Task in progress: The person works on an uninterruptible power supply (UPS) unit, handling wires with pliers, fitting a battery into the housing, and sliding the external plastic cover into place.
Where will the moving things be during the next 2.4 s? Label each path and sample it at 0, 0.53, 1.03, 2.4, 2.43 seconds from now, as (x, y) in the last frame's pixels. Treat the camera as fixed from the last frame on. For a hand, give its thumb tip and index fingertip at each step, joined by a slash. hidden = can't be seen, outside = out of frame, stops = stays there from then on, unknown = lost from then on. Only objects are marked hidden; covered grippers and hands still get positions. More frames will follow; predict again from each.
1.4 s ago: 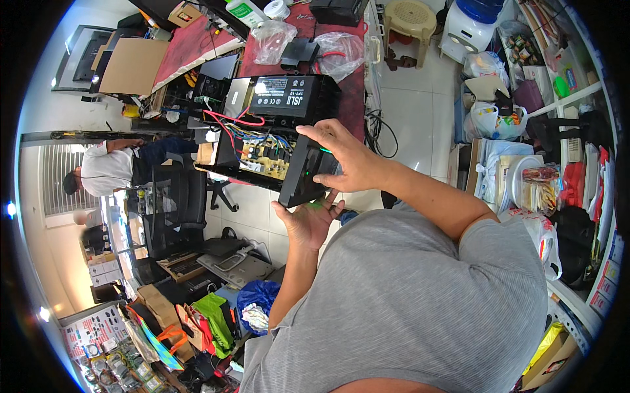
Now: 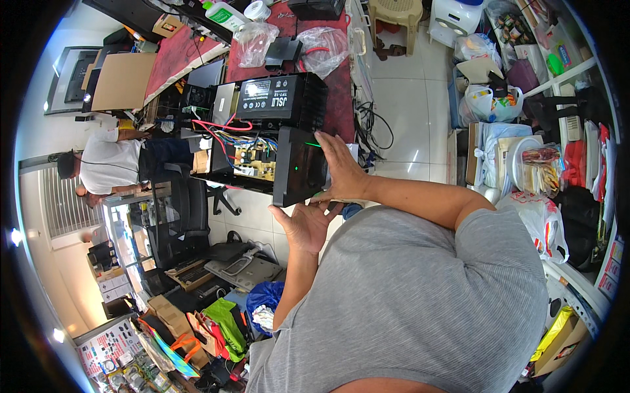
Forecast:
left hand: (263, 210)/(312, 177) (265, 210)/(314, 178) (266, 209)/(312, 178) (295, 189)/(317, 171) (296, 188)/(316, 172)
right hand: (315, 200)/(318, 132) (315, 199)/(319, 132) (316, 197)/(319, 132) (324, 185)/(323, 122) (324, 183)/(321, 120)

